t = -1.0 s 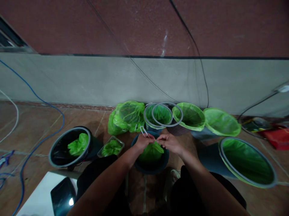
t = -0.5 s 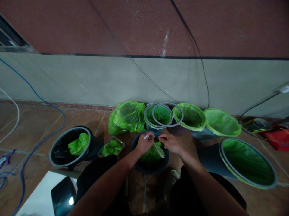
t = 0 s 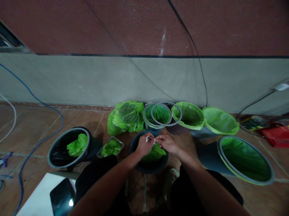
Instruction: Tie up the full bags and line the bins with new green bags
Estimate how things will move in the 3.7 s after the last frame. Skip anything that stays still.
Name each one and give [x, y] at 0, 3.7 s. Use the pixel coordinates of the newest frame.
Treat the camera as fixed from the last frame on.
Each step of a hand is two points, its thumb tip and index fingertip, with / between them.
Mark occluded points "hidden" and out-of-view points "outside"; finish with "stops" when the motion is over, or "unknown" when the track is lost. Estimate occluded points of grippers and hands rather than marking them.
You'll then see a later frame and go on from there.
full green bag with white drawstring: [153, 154] [122, 110]
left hand: [153, 139]/[154, 140] [108, 108]/[100, 105]
right hand: [156, 140]/[155, 143] [137, 110]/[137, 113]

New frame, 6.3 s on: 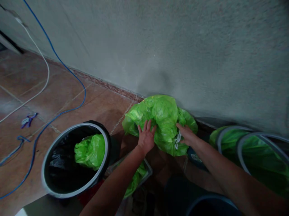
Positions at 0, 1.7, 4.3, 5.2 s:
full green bag with white drawstring: [156, 117] [162, 126] stops
left hand: [152, 138]/[157, 127] [135, 197]/[132, 194] unknown
right hand: [176, 123]/[179, 123] outside unknown

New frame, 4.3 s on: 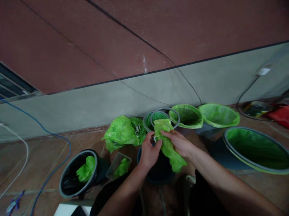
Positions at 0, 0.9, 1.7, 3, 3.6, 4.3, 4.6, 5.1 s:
empty green drawstring bag: [169, 146] [154, 134] [155, 135] [151, 179] [152, 167] [154, 160] [146, 168] [147, 178]
left hand: [161, 141]/[158, 135] [122, 133]/[122, 134] [129, 134]/[123, 131] [144, 161]/[147, 146] [138, 147]/[135, 150] [142, 140]/[136, 147] [147, 141]/[142, 149] [150, 148]/[145, 151]
right hand: [159, 131]/[158, 133] [175, 125]/[175, 127] [171, 126]/[169, 127] [155, 152]/[152, 152] [168, 141]/[169, 142] [169, 131]/[163, 124] [152, 145]/[146, 140] [152, 145]/[152, 147]

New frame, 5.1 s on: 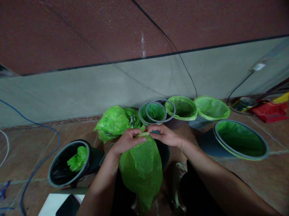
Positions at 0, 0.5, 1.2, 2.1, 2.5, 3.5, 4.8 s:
empty green drawstring bag: [142, 168] [146, 169] [151, 159] [153, 159] [151, 162] stops
left hand: [147, 138]/[141, 142] [146, 141]/[142, 146] [140, 135]/[134, 142] [137, 135]/[138, 140] [145, 137]/[142, 140] [142, 142]/[138, 142] [142, 135]/[136, 143]
right hand: [149, 136]/[148, 138] [151, 135]/[149, 135] [163, 133]/[162, 133] [158, 131]/[159, 133] [153, 134]/[154, 137] [152, 134]/[155, 139] [151, 137]/[159, 142]

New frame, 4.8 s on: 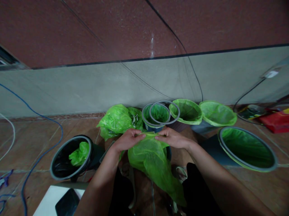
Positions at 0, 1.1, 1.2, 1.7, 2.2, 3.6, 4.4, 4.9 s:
empty green drawstring bag: [154, 163] [154, 162] [153, 161] [152, 152] [148, 155] [147, 161] [148, 149] [149, 148]
left hand: [147, 136]/[140, 143] [146, 140]/[141, 144] [143, 140]/[139, 143] [130, 134]/[126, 136] [146, 138]/[145, 140] [151, 133]/[149, 137] [140, 132]/[136, 131] [139, 131]/[139, 130]
right hand: [155, 139]/[162, 144] [151, 137]/[152, 138] [156, 133]/[157, 136] [171, 118]/[170, 121] [152, 136]/[146, 126] [158, 126]/[157, 127] [173, 117]/[173, 116] [172, 114]/[172, 118]

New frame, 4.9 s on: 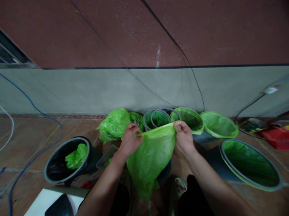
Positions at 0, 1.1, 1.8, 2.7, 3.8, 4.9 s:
empty green drawstring bag: [150, 156] [153, 169] [154, 167] [163, 156] [165, 147] [152, 153]
left hand: [141, 137]/[141, 136] [149, 138]/[149, 141] [146, 133]/[146, 136] [151, 148]/[151, 146] [133, 137]/[134, 134] [126, 131]/[124, 131]
right hand: [175, 123]/[175, 127] [157, 136]/[156, 138] [150, 144]/[151, 143] [169, 127]/[167, 127] unknown

